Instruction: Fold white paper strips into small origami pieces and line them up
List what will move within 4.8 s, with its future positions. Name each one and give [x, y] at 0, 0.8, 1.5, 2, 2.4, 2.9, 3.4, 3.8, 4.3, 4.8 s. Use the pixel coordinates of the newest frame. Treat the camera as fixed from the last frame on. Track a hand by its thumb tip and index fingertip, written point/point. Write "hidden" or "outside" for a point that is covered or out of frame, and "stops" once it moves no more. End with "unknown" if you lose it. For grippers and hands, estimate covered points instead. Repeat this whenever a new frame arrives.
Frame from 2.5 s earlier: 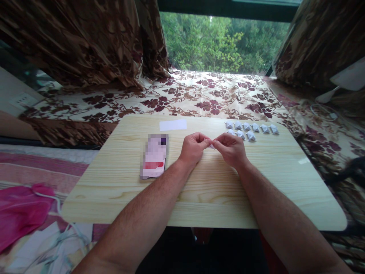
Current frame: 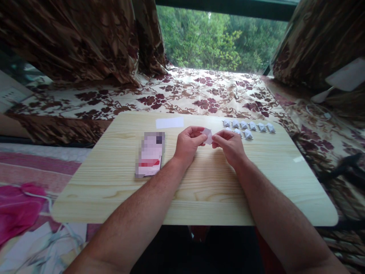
small white origami piece: [208, 137] [209, 137] [209, 137] [211, 139] [211, 139] [212, 141] stops
left hand: [209, 135]/[204, 130] [207, 133]/[205, 130] [209, 134]/[207, 131] [211, 136]/[209, 132] [211, 139]/[210, 133] [210, 140]/[210, 135] [209, 141]/[210, 138] stops

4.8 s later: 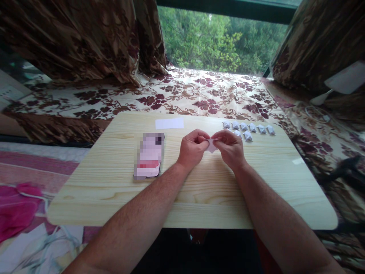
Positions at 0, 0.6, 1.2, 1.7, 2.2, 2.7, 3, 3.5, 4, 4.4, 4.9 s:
left hand: [209, 143]/[209, 140] [208, 143]/[209, 140] [212, 139]/[206, 134] [215, 140]/[209, 134] [215, 141]/[209, 135] [215, 142]/[210, 135] [213, 142]/[208, 135] [213, 142]/[208, 136] [214, 141]/[209, 137] [215, 142]/[210, 138] [217, 142]/[211, 138]

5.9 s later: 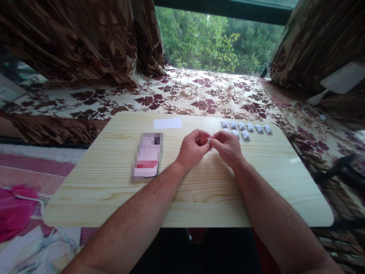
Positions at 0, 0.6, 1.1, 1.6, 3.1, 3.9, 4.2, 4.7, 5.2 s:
left hand: [215, 144]/[210, 138] [216, 145]/[210, 138] [215, 145]/[211, 139] [211, 141]/[206, 136] [207, 136]/[206, 133] [205, 136]/[204, 131] [206, 137]/[205, 128] [206, 141]/[206, 131] [205, 135]/[203, 129]
right hand: [210, 141]/[211, 143] [210, 141]/[211, 142] [210, 142]/[211, 143] [211, 140]/[212, 139] [211, 137]/[212, 139] [209, 140]/[211, 135] [208, 140]/[211, 138] [208, 140]/[212, 139] [206, 142]/[210, 135]

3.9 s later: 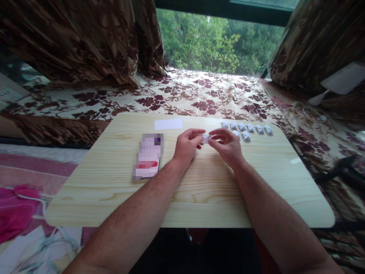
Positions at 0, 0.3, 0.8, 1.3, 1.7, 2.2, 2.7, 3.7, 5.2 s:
small white origami piece: [206, 139] [206, 140] [207, 141] [206, 140] [205, 139] [208, 136] [223, 127] [258, 135] [256, 136]
left hand: [205, 137]/[205, 132] [206, 138]/[205, 129] [206, 141]/[207, 132] [206, 135]/[204, 130] [206, 135]/[204, 130] [202, 139]/[204, 128] [211, 146]/[214, 144] stops
right hand: [209, 140]/[212, 135] [208, 140]/[211, 139] [209, 141]/[212, 140] [206, 142]/[211, 136] [208, 144]/[208, 140] [211, 141]/[213, 137] [223, 133]/[227, 131] [256, 137]/[262, 137] [256, 138]/[260, 138]

